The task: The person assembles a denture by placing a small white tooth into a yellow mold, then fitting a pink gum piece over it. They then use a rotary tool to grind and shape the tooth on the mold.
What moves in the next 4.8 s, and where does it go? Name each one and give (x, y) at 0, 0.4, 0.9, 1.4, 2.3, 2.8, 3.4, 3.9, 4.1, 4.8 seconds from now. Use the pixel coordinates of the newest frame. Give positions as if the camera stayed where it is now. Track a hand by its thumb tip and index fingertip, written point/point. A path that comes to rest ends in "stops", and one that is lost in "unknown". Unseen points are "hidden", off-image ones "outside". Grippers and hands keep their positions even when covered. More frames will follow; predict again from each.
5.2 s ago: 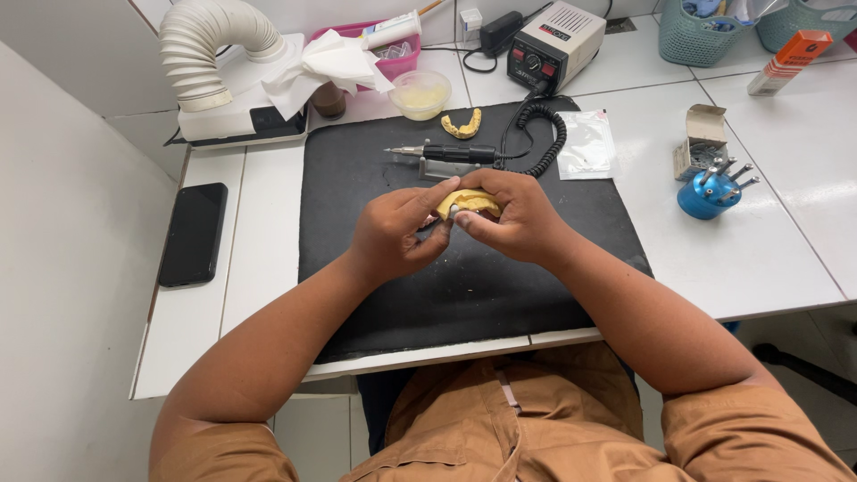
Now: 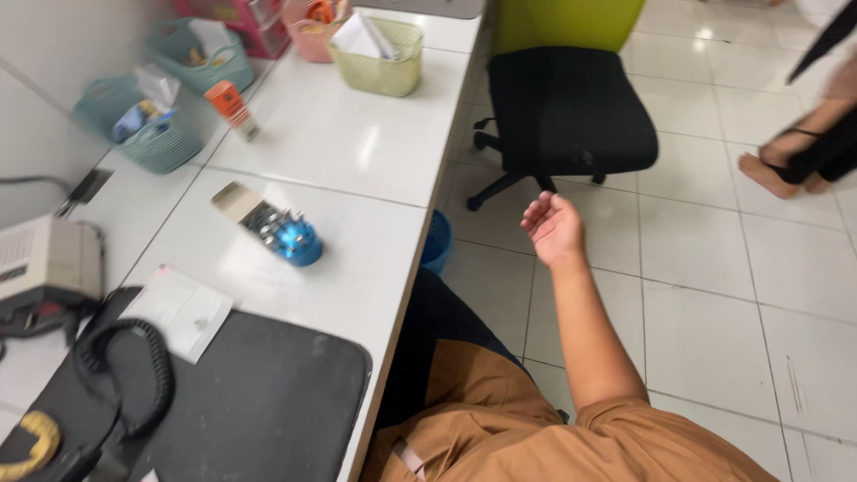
small white tooth: hidden hidden hidden hidden (231, 390) (231, 390) (222, 403) outside outside outside
right hand: (550, 197)/(538, 200) (481, 156)/(466, 161) (404, 246)/(390, 257) outside (243, 446)/(221, 444) (277, 359)/(264, 348) (247, 390)/(243, 380) outside/(203, 474) outside outside

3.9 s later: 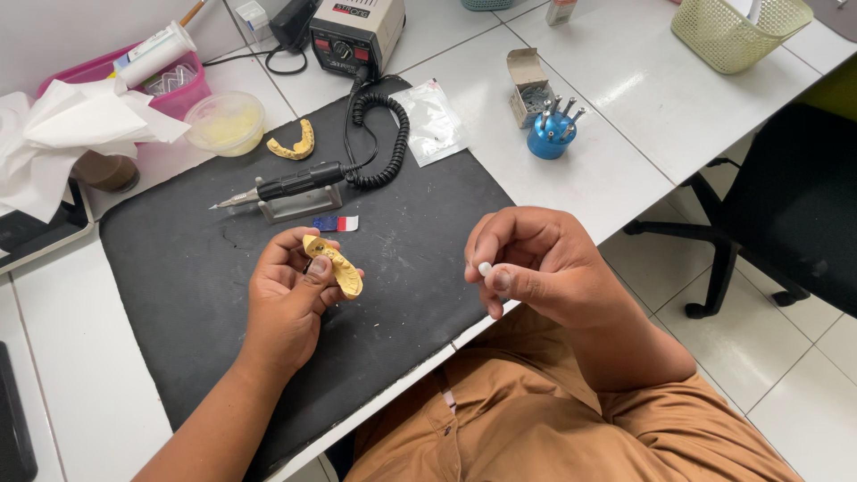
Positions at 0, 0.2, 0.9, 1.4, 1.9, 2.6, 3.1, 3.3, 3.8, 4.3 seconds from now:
small white tooth: (485, 269) (489, 276) (483, 287) (350, 206) (388, 197) (407, 223) (413, 223) (404, 223) (378, 229) (333, 218)
left hand: (323, 257)/(321, 237) (323, 257)/(321, 236) (322, 255)/(320, 233) (308, 256)/(294, 234) (306, 257)/(299, 235) (315, 254)/(309, 235) (316, 254)/(310, 237) (315, 255)/(310, 236) (317, 256)/(309, 235) (318, 252)/(303, 230)
right hand: (496, 270)/(486, 264) (502, 276)/(489, 273) (498, 285)/(481, 280) (361, 197)/(361, 190) (413, 196)/(395, 198) (430, 233)/(419, 212) (436, 222)/(419, 215) (428, 222)/(411, 215) (400, 219)/(382, 220) (345, 218)/(341, 209)

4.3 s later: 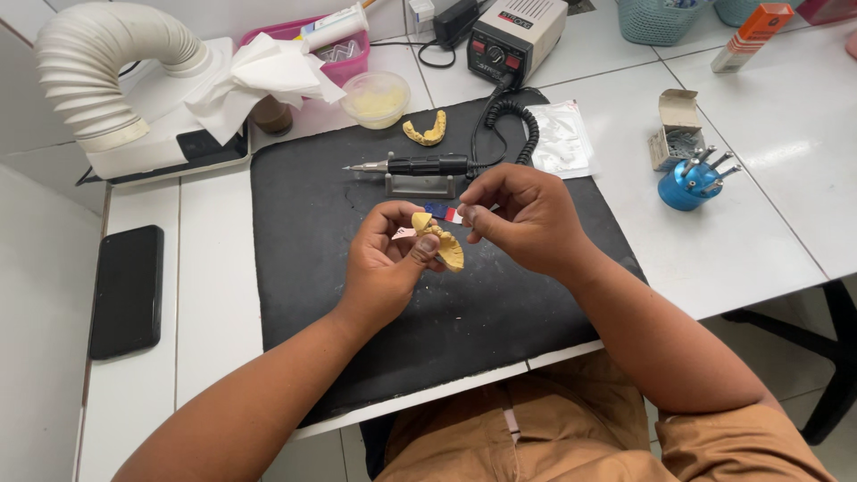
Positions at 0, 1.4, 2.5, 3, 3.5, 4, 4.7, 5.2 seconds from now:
yellow dental mold: (442, 241) (446, 244) (452, 252) (452, 252) (422, 236) (434, 242) (463, 253) (468, 261)
small white tooth: (462, 210) (447, 228) hidden hidden (413, 216) (427, 225) (437, 252) (434, 256)
left hand: (433, 239)/(424, 214) (441, 243)/(429, 218) (447, 254)/(437, 224) (445, 249)/(438, 226) (408, 228)/(413, 197) (423, 239)/(422, 206) (439, 265)/(429, 245) (441, 266)/(438, 258)
right hand: (468, 213)/(467, 204) (456, 234)/(454, 204) (457, 237)/(456, 195) (452, 231)/(460, 211) (444, 253)/(449, 224) (442, 251)/(439, 233) (458, 261)/(457, 238) (458, 267)/(459, 246)

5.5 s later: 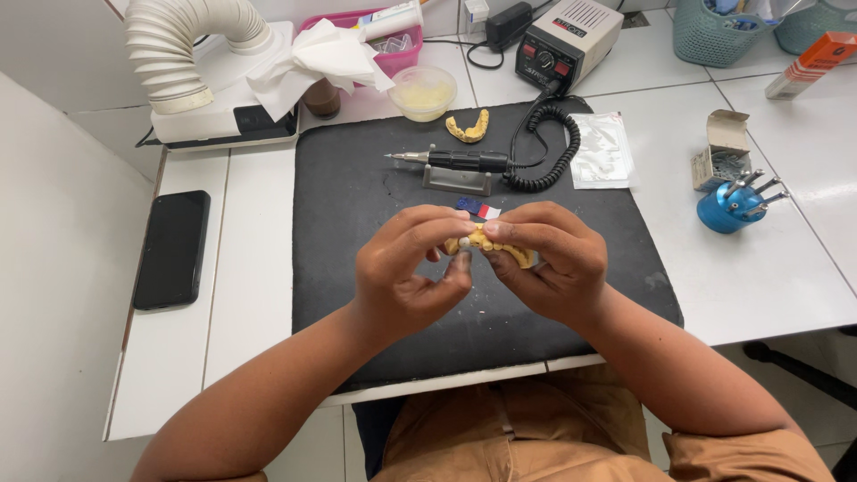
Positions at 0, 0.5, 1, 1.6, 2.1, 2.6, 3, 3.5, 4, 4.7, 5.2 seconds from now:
yellow dental mold: (490, 245) (469, 252) (410, 188) (461, 223) (443, 220) (446, 218) (464, 230) (458, 231) (452, 225) (454, 230) (460, 239)
small white tooth: (465, 244) hidden hidden (444, 226) (448, 215) (451, 216) (455, 223) (454, 224) (446, 227) (452, 230) (456, 233)
left hand: (468, 254)/(467, 227) (458, 260)/(457, 233) (389, 190)/(392, 174) (443, 233)/(446, 207) (445, 237)/(448, 206) (441, 241)/(450, 209) (446, 245)/(451, 210) (443, 245)/(449, 212) (435, 245)/(441, 213) (447, 244)/(450, 225) (459, 253)/(451, 232)
right hand: (486, 251)/(491, 227) (475, 268)/(484, 245) (474, 222)/(467, 187) (458, 234)/(453, 208) (461, 210)/(459, 222) (463, 213)/(455, 217) (465, 215)/(457, 220) (462, 224)/(452, 223) (454, 225)/(448, 215) (460, 226)/(456, 224) (465, 216)/(459, 234)

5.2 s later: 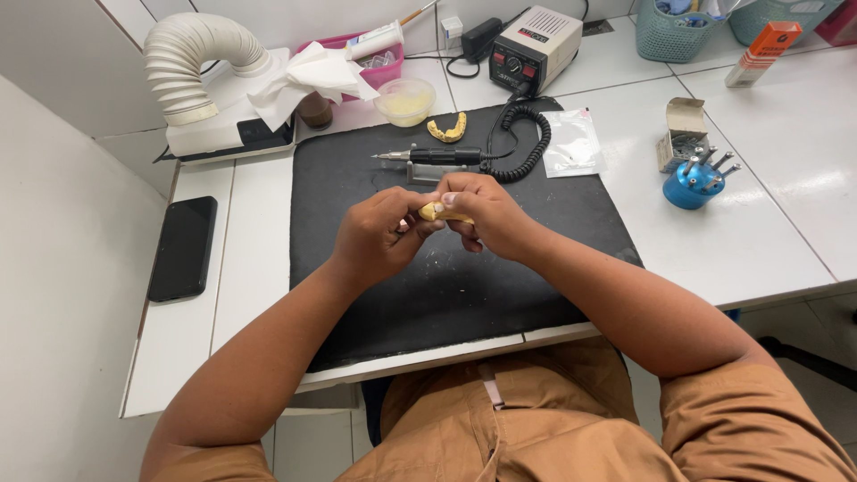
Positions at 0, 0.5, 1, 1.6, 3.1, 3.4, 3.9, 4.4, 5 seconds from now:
yellow dental mold: (442, 213) (428, 188) (467, 87) (544, 138) (538, 38) outside outside (417, 182) (423, 200)
small white tooth: (438, 208) (409, 189) (434, 89) (508, 132) (510, 16) outside outside (397, 169) (417, 182)
pink gum denture piece: (396, 222) (396, 222) (396, 222) (396, 222) (396, 222) (396, 222) (391, 225) (495, 109) (480, 160)
left hand: (441, 224)/(432, 205) (421, 206)/(410, 194) (453, 140)/(431, 102) (526, 202)/(514, 118) (504, 88)/(502, 31) (378, 14)/outside (172, 6)/outside (401, 182)/(411, 164) (411, 192)/(423, 171)
right hand: (446, 194)/(442, 212) (441, 196)/(441, 174) (490, 104)/(496, 70) (552, 170)/(566, 131) (548, 77)/(550, 33) (523, 13)/(484, 3) (386, 228)/(398, 215) (501, 117)/(489, 109) (497, 158)/(480, 144)

